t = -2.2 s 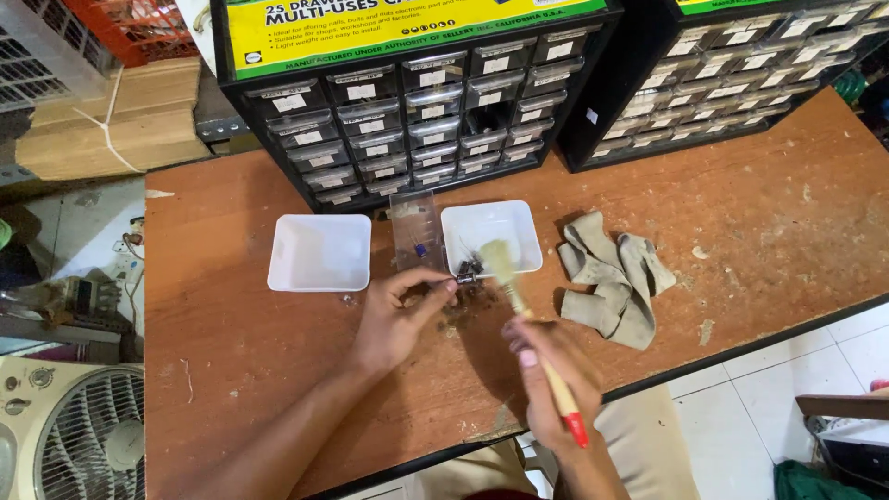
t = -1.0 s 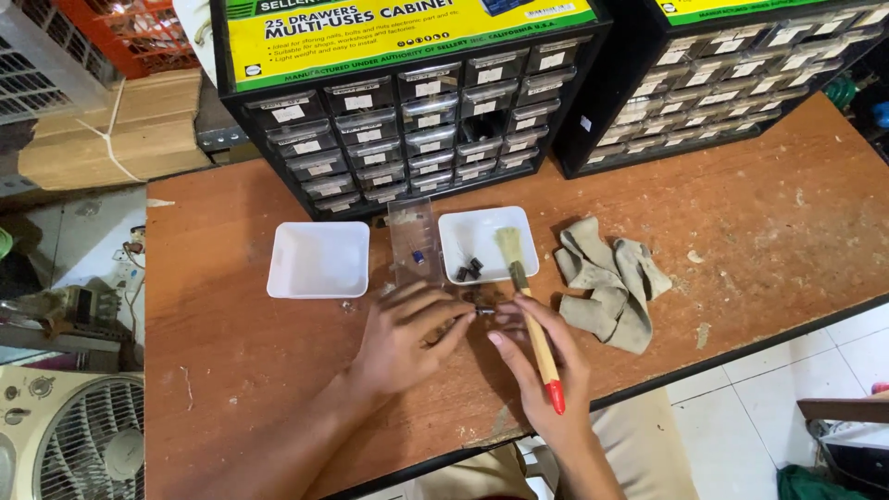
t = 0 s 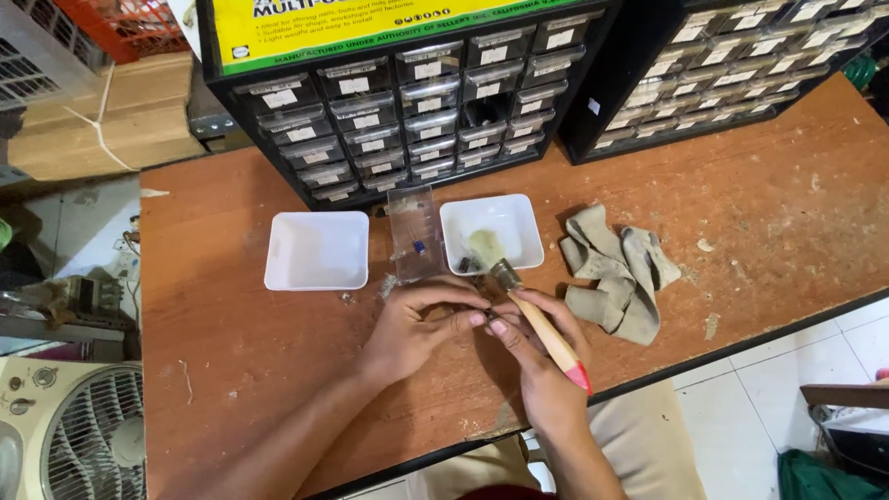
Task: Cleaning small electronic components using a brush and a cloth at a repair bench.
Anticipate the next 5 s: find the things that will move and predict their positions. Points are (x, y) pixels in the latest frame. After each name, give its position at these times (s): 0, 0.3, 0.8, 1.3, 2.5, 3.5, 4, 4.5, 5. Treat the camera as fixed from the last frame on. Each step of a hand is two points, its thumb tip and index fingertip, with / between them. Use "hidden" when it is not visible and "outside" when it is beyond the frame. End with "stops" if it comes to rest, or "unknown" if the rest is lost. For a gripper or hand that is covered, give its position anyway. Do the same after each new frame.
wooden paintbrush with red tip: (531, 314) (527, 328) (545, 344) (533, 352) (557, 366) (848, 59) (754, 35) (736, 56) (726, 71)
small black capacitor: (488, 317) (462, 288) (450, 271) (456, 277) (467, 284) (560, 19) (489, 51) (494, 50) hidden
left hand: (479, 322)/(487, 306) (453, 288)/(464, 276) (442, 275)/(454, 259) (451, 292)/(462, 260) (459, 300)/(465, 274) (556, 58)/outside (487, 75)/(481, 24) (485, 68)/outside (489, 72)/(487, 9)
right hand: (492, 327)/(510, 293) (512, 334)/(510, 306) (540, 356)/(532, 333) (520, 355)/(509, 331) (542, 355)/(523, 342) (779, 45)/(737, 18) (721, 23)/outside (723, 40)/(667, 27) (751, 55)/(685, 37)

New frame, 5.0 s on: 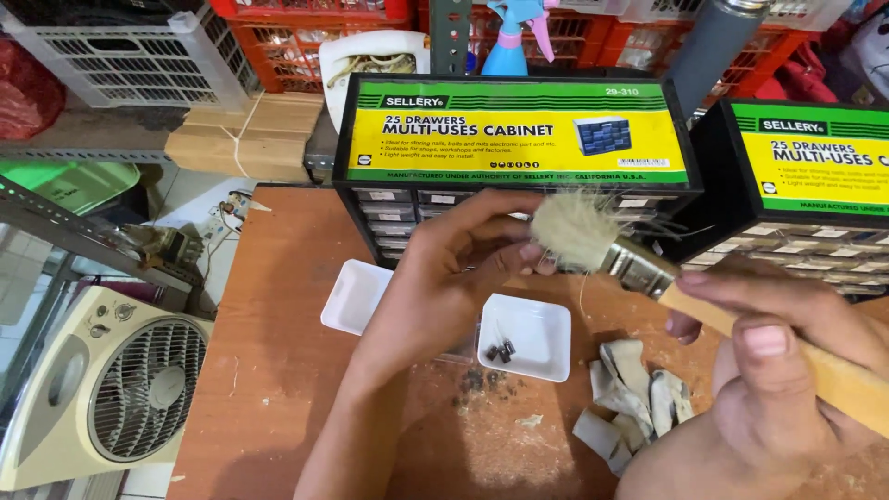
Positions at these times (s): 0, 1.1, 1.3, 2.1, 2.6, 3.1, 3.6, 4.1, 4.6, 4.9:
small black capacitor: hidden (526, 245) (533, 227) (514, 213) (509, 210) (526, 223) (547, 237) (546, 239) (543, 236) (541, 234)
left hand: (537, 256)/(550, 208) (533, 257)/(541, 216) (520, 240)/(537, 196) (497, 219)/(522, 203) (493, 212)/(521, 201) (517, 227)/(518, 206) (547, 248)/(553, 219) (548, 253)/(543, 224) (535, 247)/(520, 194) (538, 252)/(517, 190)
right hand: (755, 330)/(714, 277) (807, 310)/(775, 255) (765, 275)/(743, 267) (734, 378)/(701, 322) (687, 340)/(658, 316) (748, 319)/(704, 304) (711, 336)/(710, 336) (695, 323)/(671, 292) (759, 347)/(715, 308) (721, 351)/(683, 298)

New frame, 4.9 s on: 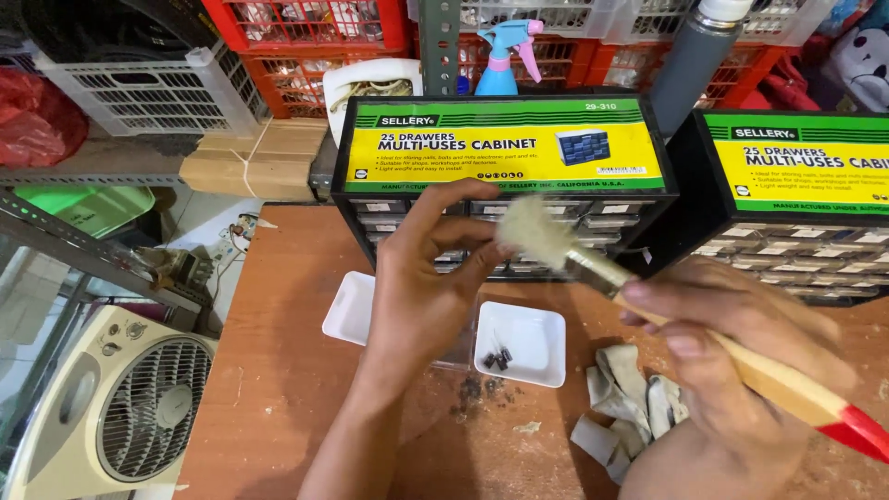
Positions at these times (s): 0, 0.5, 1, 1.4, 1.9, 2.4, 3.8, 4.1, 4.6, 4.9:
wooden paintbrush with red tip: hidden (610, 296) (559, 301) (573, 310) stops
beige cloth rag: (626, 408) (626, 408) (626, 408) (613, 435) (552, 422) (526, 395) (520, 350) (523, 350) (537, 334) (542, 341)
small black capacitor: (517, 232) (513, 227) (522, 276) (519, 284) (584, 377) (520, 307) (530, 289) (520, 278) (530, 265) (535, 293)
left hand: (515, 249)/(493, 192) (502, 244)/(487, 199) (502, 288)/(514, 255) (496, 296)/(511, 262) (564, 372)/(585, 357) (507, 309)/(499, 308) (510, 287)/(482, 282) (483, 284)/(495, 286) (490, 258)/(496, 276) (517, 281)/(471, 281)
right hand: (678, 331)/(647, 286) (633, 276)/(635, 293) (558, 290)/(571, 291) (609, 384)/(599, 336) (610, 324)/(621, 308) (600, 289)/(581, 275) (548, 296)/(547, 271) (524, 291)/(532, 265) (546, 281)/(539, 257) (562, 307)/(559, 277)

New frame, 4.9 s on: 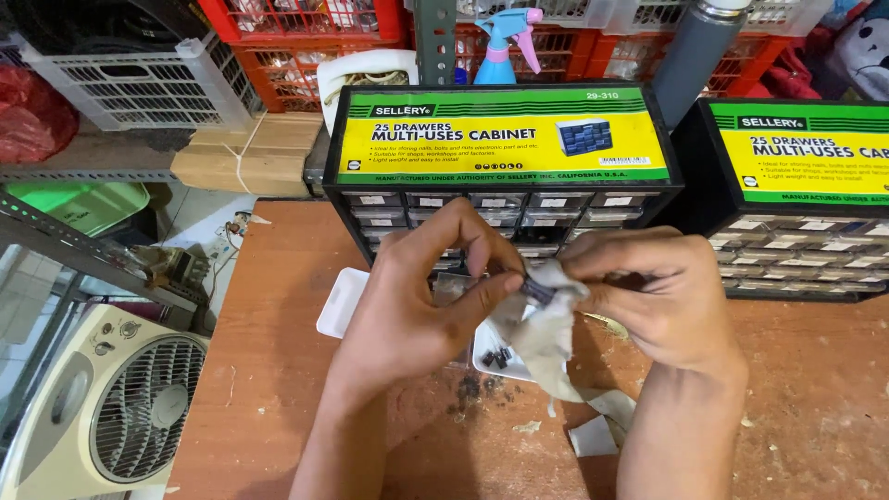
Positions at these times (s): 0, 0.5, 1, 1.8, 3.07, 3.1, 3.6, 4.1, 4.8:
beige cloth rag: (550, 340) (524, 344) (569, 317) hidden hidden hidden hidden hidden hidden
small black capacitor: (538, 290) (528, 256) hidden hidden hidden hidden (554, 234) (545, 241) (527, 227)
left hand: (518, 277)/(470, 277) (480, 259)/(494, 271) (544, 262)/(544, 241) (560, 240)/(574, 207) (538, 233)/(541, 210) (542, 235)/(544, 209) (554, 250)/(547, 217) (550, 258)/(545, 223) (520, 236)/(520, 210)
right hand: (565, 305)/(562, 274) (529, 277)/(536, 259) (542, 263)/(554, 296) (565, 239)/(565, 227) (538, 250)/(557, 229) (536, 248)/(554, 227) (570, 236)/(572, 214) (579, 229)/(565, 218) (532, 241)/(527, 233)

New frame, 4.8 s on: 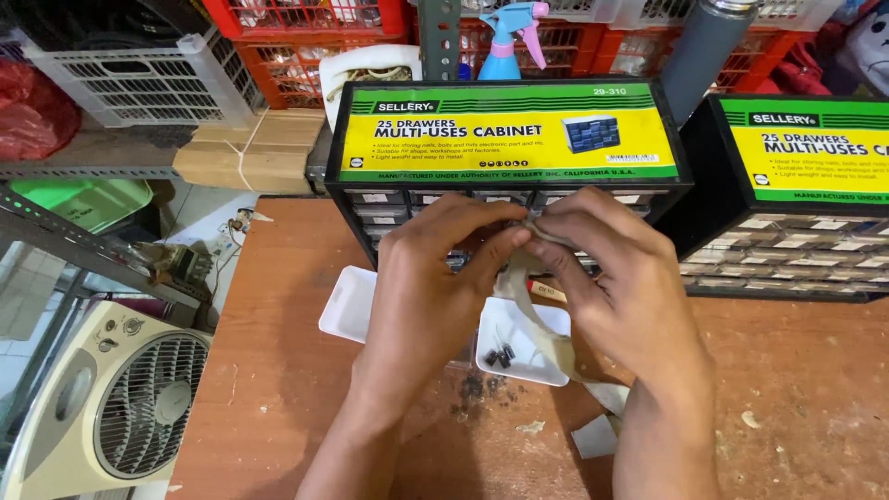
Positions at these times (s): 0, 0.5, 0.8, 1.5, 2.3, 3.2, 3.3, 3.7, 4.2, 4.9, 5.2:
beige cloth rag: (546, 336) (542, 336) (571, 314) (552, 320) (549, 319) (577, 319) (574, 323) (586, 314) (581, 314) (566, 307) (573, 318)
small black capacitor: (532, 226) (518, 215) (516, 220) hidden hidden (521, 264) (524, 269) (543, 268) hidden hidden hidden
left hand: (524, 235)/(524, 209) (533, 235)/(530, 206) (522, 249)/(530, 204) (524, 276)/(524, 255) (519, 250)/(532, 218) (508, 280)/(515, 250) (515, 282)/(522, 252) (540, 286)/(533, 247) (543, 282)/(526, 245) (512, 255)/(511, 235) (536, 248)/(502, 219)
right hand: (537, 240)/(531, 232) (542, 240)/(539, 239) (603, 210)/(604, 202) (538, 273)/(552, 259) (531, 255)/(535, 219) (575, 267)/(536, 249) (552, 273)/(524, 249) (565, 266)/(555, 253) (552, 262)/(554, 252) (540, 249)/(543, 244) (567, 272)/(563, 233)

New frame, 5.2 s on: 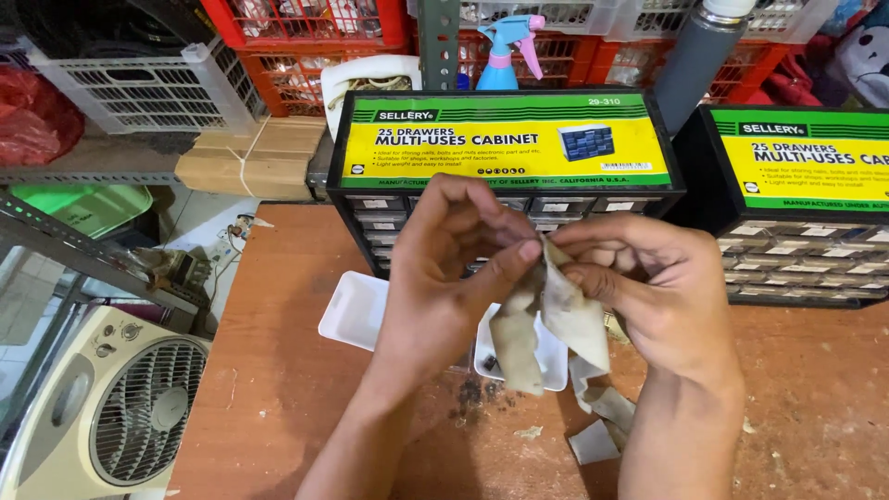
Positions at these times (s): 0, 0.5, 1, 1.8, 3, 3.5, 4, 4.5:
wooden paintbrush with red tip: (611, 324) (611, 324) (611, 324) (611, 324) (572, 332) (591, 321) (599, 389) (567, 404)
beige cloth rag: (569, 319) (533, 325) (508, 401) (641, 422) (574, 446) stops
small black capacitor: hidden (559, 229) (524, 248) (423, 301) hidden hidden hidden hidden
small black capacitor: hidden hidden hidden hidden (501, 365) (523, 344) (510, 378) (510, 378)
left hand: (534, 251)/(501, 223) (548, 243)/(554, 213) (524, 267)/(514, 226) (424, 313)/(424, 288) (505, 383)/(495, 364) (505, 377)/(516, 356) (492, 355)/(504, 355) (507, 364)/(516, 362)
right hand: (564, 275)/(560, 237) (559, 242)/(567, 232) (538, 256)/(533, 230) (737, 322)/(728, 324) (589, 336)/(594, 317) (594, 318)/(604, 306) (583, 348)/(585, 347) (547, 356)/(540, 346)

